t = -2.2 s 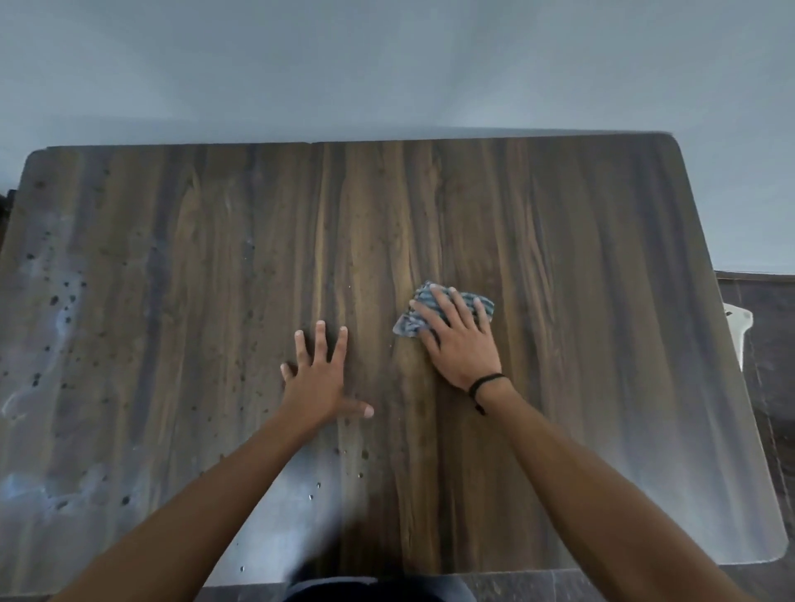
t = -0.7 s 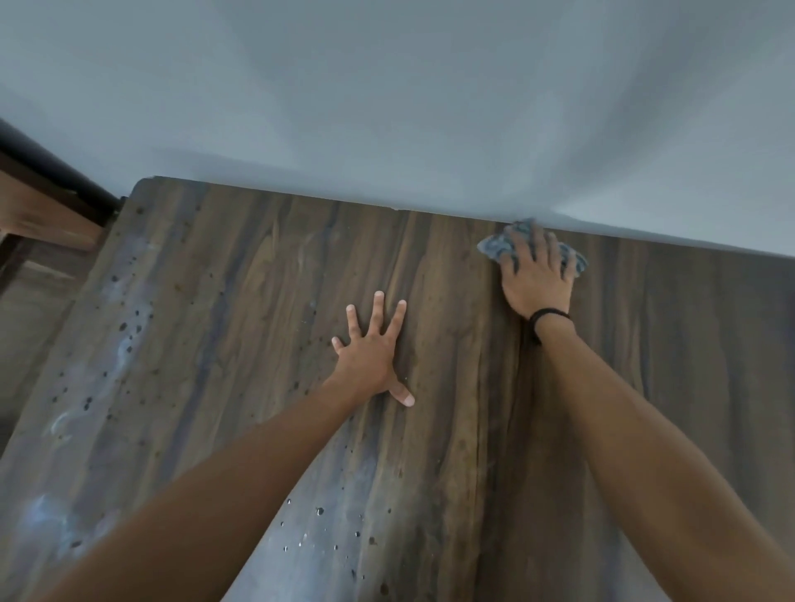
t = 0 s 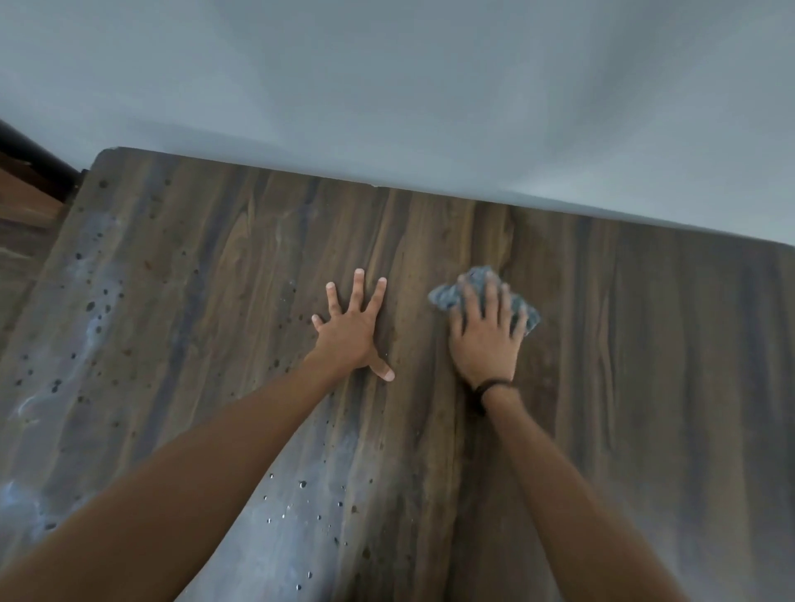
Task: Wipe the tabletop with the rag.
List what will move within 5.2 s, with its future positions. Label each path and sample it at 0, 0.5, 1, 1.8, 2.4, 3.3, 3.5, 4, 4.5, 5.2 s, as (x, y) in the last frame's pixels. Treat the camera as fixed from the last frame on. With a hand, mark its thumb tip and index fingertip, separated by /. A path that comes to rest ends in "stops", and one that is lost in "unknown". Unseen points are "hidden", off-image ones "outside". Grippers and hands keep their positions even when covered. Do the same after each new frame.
blue striped rag: (484, 300) (528, 299) (491, 220) (470, 232) (470, 294) (469, 217) (478, 226) (457, 350) (463, 338) (447, 453)
left hand: (392, 382)/(381, 280) (392, 382)/(381, 280) (390, 383)/(381, 280) (392, 384)/(381, 280) (392, 382)/(381, 279) (391, 384)/(381, 280) (390, 381)/(381, 279) (392, 383)/(379, 279) (391, 384)/(380, 279) (339, 503)/(331, 390)
right hand: (459, 310)/(468, 281) (499, 302)/(512, 278) (467, 228)/(470, 205) (447, 243)/(450, 214) (450, 312)/(445, 282) (446, 222)/(448, 198) (458, 233)/(454, 211) (431, 368)/(430, 335) (442, 354)/(439, 322) (422, 474)/(416, 434)

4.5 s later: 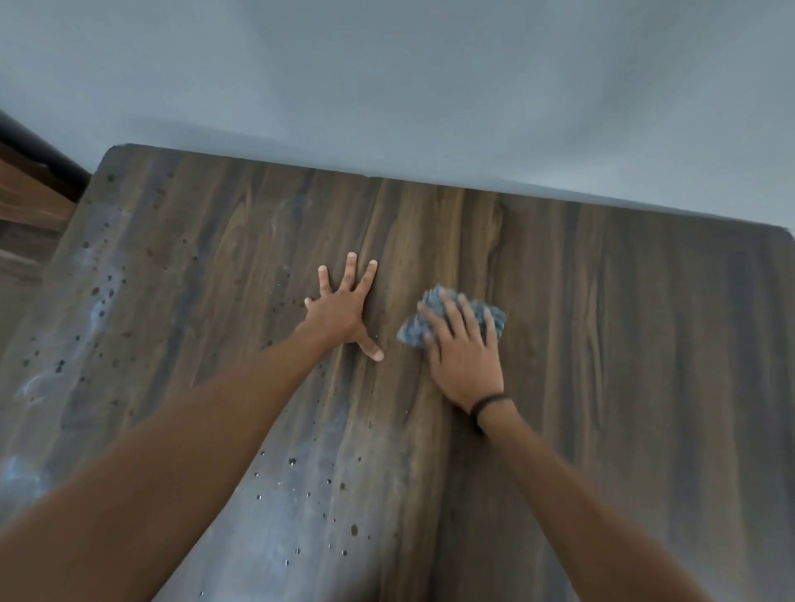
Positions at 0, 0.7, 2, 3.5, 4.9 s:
blue striped rag: (452, 319) (435, 431) outside outside (377, 461)
left hand: (381, 364)/(371, 263) (329, 481)/(322, 370) (320, 532)/(328, 410) (316, 535)/(324, 414) (317, 444)/(323, 336)
right hand: (431, 334)/(428, 304) (410, 451)/(405, 413) outside outside (350, 481)/(344, 443)

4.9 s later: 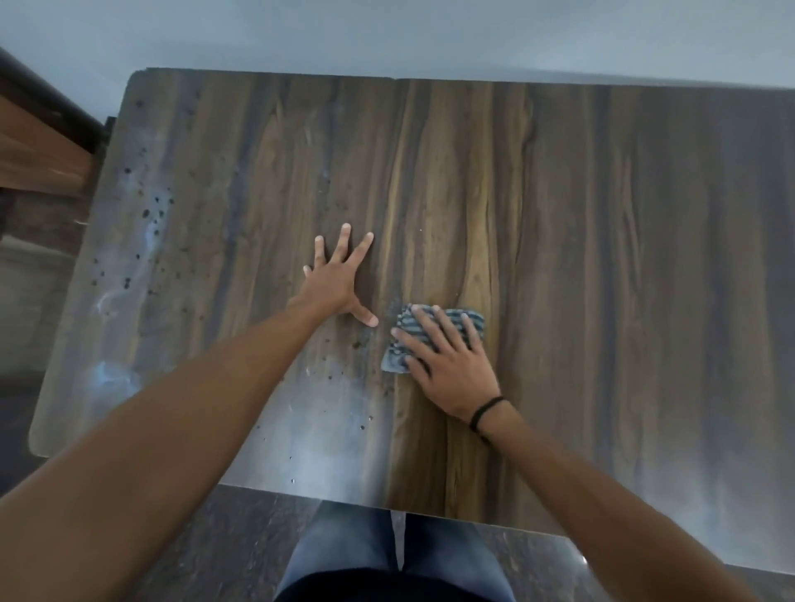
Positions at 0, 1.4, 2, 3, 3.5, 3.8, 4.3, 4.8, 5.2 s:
blue striped rag: (434, 338) (439, 212) (449, 170) (445, 102) (429, 101) (422, 110) (418, 140) (438, 111) (436, 105)
left hand: (376, 331)/(370, 236) (360, 258)/(346, 169) (375, 203)/(362, 120) stops
right hand: (412, 356)/(402, 326) (416, 224)/(417, 199) (426, 179)/(427, 154) (422, 110)/(427, 88) (408, 110)/(411, 87) (403, 115)/(403, 93) (396, 148)/(393, 125) (414, 117)/(419, 96) (413, 111)/(417, 89)

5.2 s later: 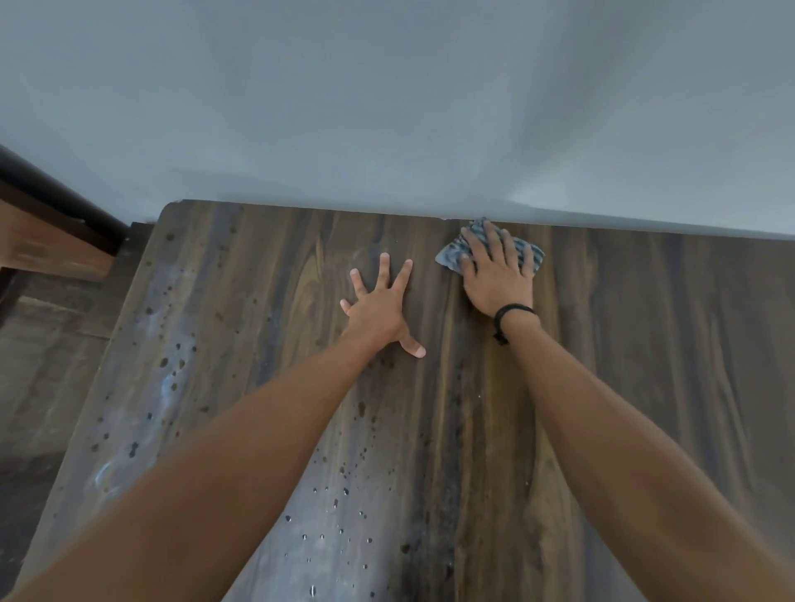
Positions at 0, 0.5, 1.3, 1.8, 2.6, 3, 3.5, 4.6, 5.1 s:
blue striped rag: (489, 249) (502, 297) (474, 233) (489, 314) (487, 375) (452, 406) (479, 455) (449, 588) outside
left hand: (421, 357)/(406, 261) (418, 359)/(402, 267) (372, 378)/(374, 278) (372, 378)/(372, 278) (368, 451)/(368, 342) (364, 457)/(366, 346) (339, 536)/(346, 413) (339, 539)/(348, 414) (346, 558)/(350, 436)
right hand: (464, 256)/(467, 230) (476, 305)/(478, 277) (446, 240)/(451, 216) (462, 320)/(470, 292) (459, 382)/(468, 351) (426, 417)/(431, 379) (450, 464)/(462, 425) outside/(422, 547) outside/(438, 572)

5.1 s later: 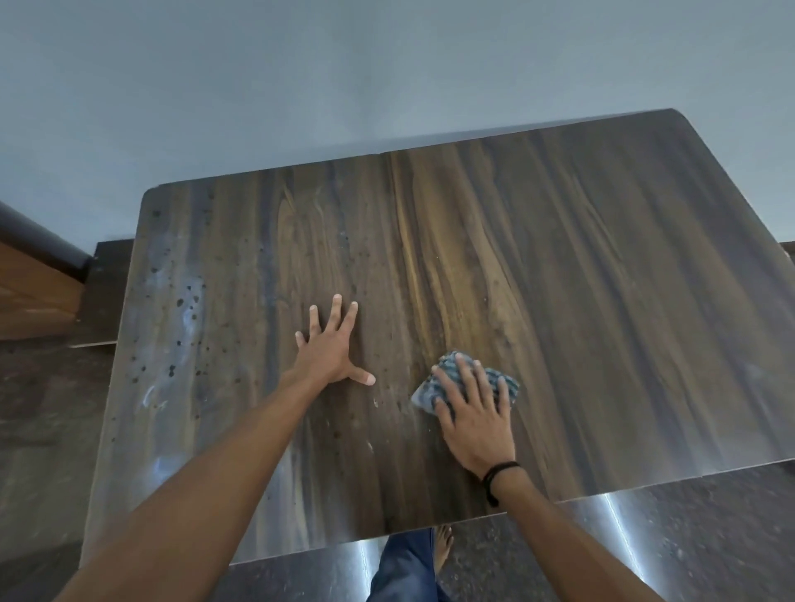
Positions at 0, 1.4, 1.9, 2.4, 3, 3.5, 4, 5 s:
blue striped rag: (466, 386) (497, 462) (456, 480) (419, 449) (427, 391) (427, 344) (401, 337) (403, 267)
left hand: (372, 386)/(351, 304) (380, 433)/(368, 339) (368, 431)/(358, 336) (352, 431)/(340, 337) (351, 430)/(339, 336) (331, 375)/(318, 294) (328, 356)/(313, 278) (320, 294)/(301, 230)
right hand: (442, 400)/(441, 367) (473, 478)/(473, 438) (437, 503)/(422, 465) (397, 468)/(387, 433) (404, 411)/(398, 379) (409, 357)/(403, 331) (383, 353)/(373, 329) (386, 275)/(383, 256)

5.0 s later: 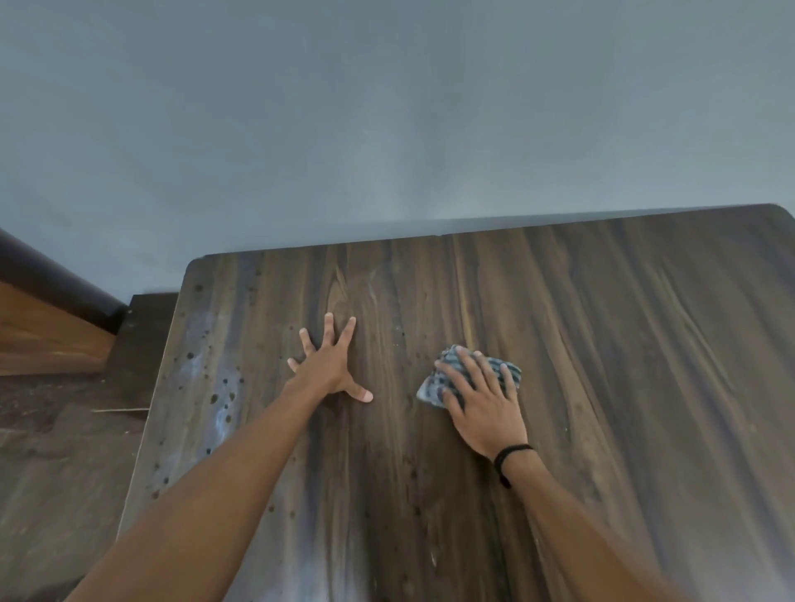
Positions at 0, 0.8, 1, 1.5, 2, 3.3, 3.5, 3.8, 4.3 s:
blue striped rag: (468, 379) (451, 365) (451, 362) (457, 303) (458, 276) (432, 294) (447, 282) (441, 267) (444, 273)
left hand: (370, 403)/(352, 321) (369, 405)/(351, 320) (366, 404)/(351, 320) (379, 353)/(362, 277) (379, 345)/(365, 271) stops
right hand: (448, 389)/(443, 361) (424, 375)/(418, 349) (428, 360)/(420, 347) (433, 307)/(434, 282) (435, 281)/(436, 259) (413, 303)/(409, 280) (425, 288)/(427, 266) (417, 274)/(417, 253) (424, 280)/(422, 260)

